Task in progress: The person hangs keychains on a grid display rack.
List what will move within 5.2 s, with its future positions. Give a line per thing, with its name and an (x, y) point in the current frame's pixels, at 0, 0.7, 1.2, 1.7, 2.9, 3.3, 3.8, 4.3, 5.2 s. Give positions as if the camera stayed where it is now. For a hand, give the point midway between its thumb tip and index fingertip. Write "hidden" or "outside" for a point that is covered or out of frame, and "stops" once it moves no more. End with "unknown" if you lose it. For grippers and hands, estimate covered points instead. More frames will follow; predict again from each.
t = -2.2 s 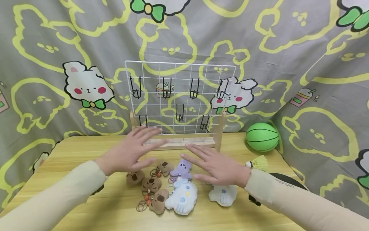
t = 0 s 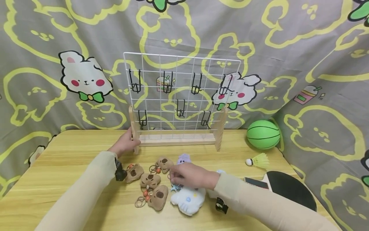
white cat plush keychain: (189, 200) (189, 197) (173, 164) (141, 127) (137, 112) stops
left hand: (136, 133) (136, 134) (136, 134) (142, 138) (136, 133) stops
right hand: (172, 184) (176, 173) (165, 135) (142, 96) (137, 93) (146, 102) (153, 122) (149, 163) (153, 168)

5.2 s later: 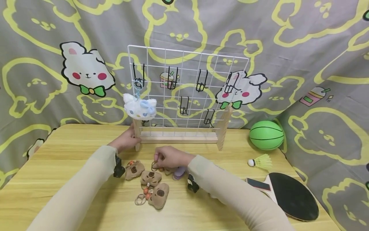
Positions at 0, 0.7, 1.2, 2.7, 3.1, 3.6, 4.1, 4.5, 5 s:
brown capybara plush keychain: (169, 169) (172, 172) (167, 168) (170, 115) (172, 112) (170, 108) stops
right hand: (155, 166) (161, 160) (164, 145) (176, 91) (182, 93) (185, 96) (166, 131) (142, 192) (137, 204)

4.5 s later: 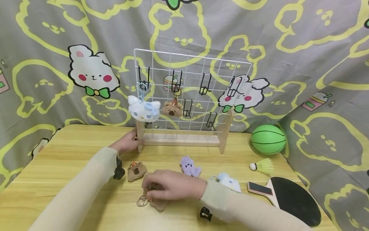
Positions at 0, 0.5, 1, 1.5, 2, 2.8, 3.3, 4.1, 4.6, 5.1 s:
brown capybara plush keychain: (159, 203) hidden hidden hidden (168, 210) (191, 149) (209, 117) (205, 114) (204, 111) (202, 108)
right hand: (145, 193) (140, 205) (140, 206) (145, 210) (154, 193) (196, 126) (215, 94) (212, 97) (215, 103) (210, 124)

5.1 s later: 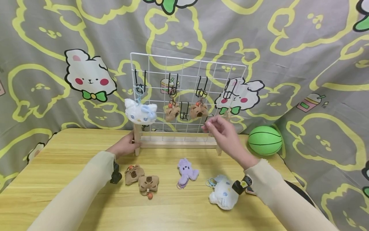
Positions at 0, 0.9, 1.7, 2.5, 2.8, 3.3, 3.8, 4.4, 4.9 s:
purple bunny plush keychain: (187, 171) (187, 171) (189, 169) (189, 169) (192, 178) (194, 172) (202, 161) (230, 124) (230, 116)
right hand: (206, 125) (179, 185) (181, 188) (184, 182) (186, 169) (196, 158) (209, 142) (242, 103) (244, 95)

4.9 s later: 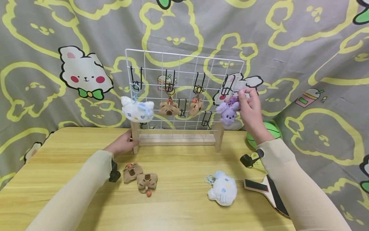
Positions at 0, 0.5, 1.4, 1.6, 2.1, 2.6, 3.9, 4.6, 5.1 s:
purple bunny plush keychain: (228, 113) (226, 114) (221, 105) stops
white cat plush keychain: (223, 189) (223, 189) (223, 189) (223, 189) (223, 189) (227, 196) (214, 192) (177, 159) (159, 150)
right hand: (242, 91) (238, 96) (230, 129) (219, 151) (209, 182) (211, 183) (200, 171) (176, 142) (157, 133)

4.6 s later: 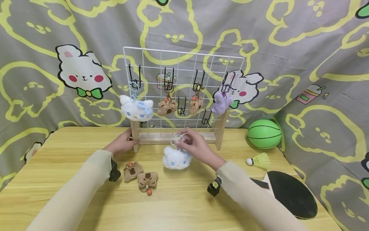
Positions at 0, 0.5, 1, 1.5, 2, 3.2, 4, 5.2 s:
white cat plush keychain: (177, 158) (158, 150) (152, 148) (146, 145) (145, 143) (145, 145) (146, 141) (146, 141)
brown capybara plush keychain: (148, 180) (148, 180) (148, 180) (148, 180) (148, 180) (148, 180) (145, 180) (163, 176)
left hand: (136, 132) (137, 133) (136, 126) (133, 125) stops
right hand: (176, 141) (156, 132) (147, 132) (141, 130) (141, 128) (155, 142) (141, 186) (160, 186)

